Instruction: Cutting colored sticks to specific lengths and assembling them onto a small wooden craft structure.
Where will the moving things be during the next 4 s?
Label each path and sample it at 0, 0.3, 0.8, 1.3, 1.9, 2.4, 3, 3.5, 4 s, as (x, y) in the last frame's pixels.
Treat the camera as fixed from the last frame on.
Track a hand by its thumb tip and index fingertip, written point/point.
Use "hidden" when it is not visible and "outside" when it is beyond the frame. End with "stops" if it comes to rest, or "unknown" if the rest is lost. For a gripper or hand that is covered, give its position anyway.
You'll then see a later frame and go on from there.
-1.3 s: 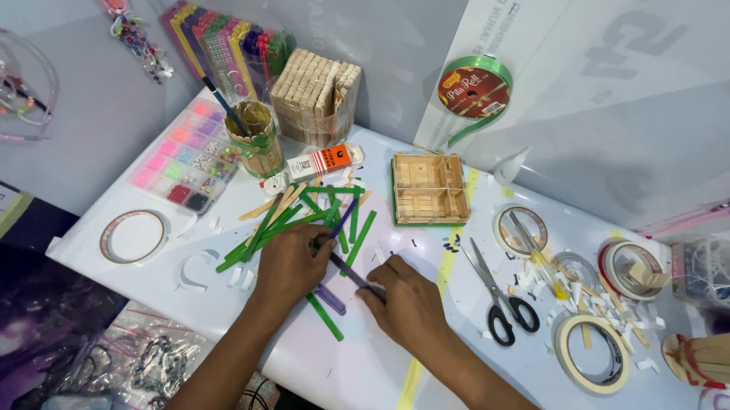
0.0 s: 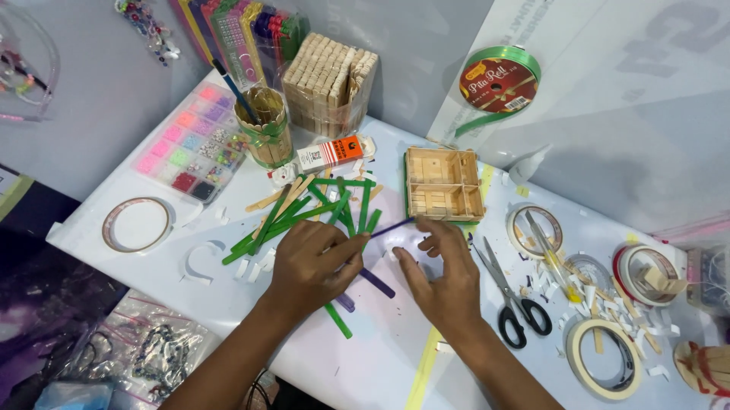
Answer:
purple craft stick: (390, 228) (395, 243) (433, 222) (412, 259) (412, 270) (416, 265) (417, 247) (419, 246) (408, 258)
left hand: (351, 240)/(368, 239) (367, 244)/(373, 245) (330, 297)/(335, 290) (369, 264)/(376, 266) (398, 266)/(398, 247) (396, 259)/(381, 233) (345, 279)/(352, 273) (353, 300)/(356, 298) (385, 282)/(384, 285)
right hand: (402, 250)/(420, 224) (414, 243)/(418, 240) (460, 239)/(463, 241) (439, 271)/(441, 270) (437, 282)/(444, 278) (450, 279)/(462, 276) (457, 271)/(464, 268) (459, 269)/(459, 267) (449, 278)/(450, 277)

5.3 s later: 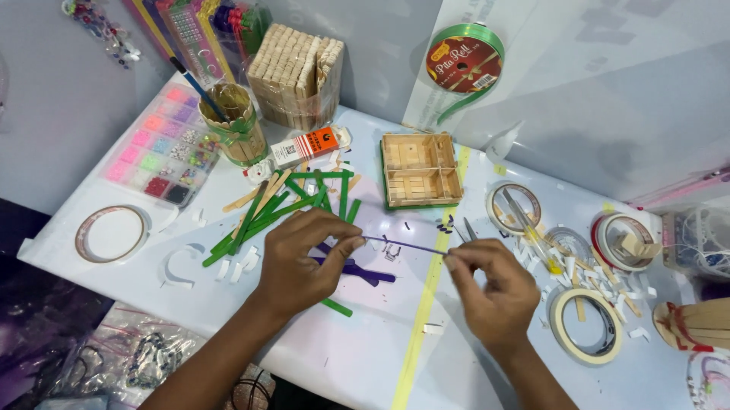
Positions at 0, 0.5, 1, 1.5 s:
purple craft stick: (404, 245) (424, 251) (433, 268) (450, 235)
left hand: (362, 238)/(359, 236) (386, 266)/(388, 263) (429, 262)/(437, 267) (450, 234)/(450, 231)
right hand: (448, 257)/(452, 257) (470, 243)/(467, 243) (462, 250)/(466, 235) (561, 298)/(575, 296)

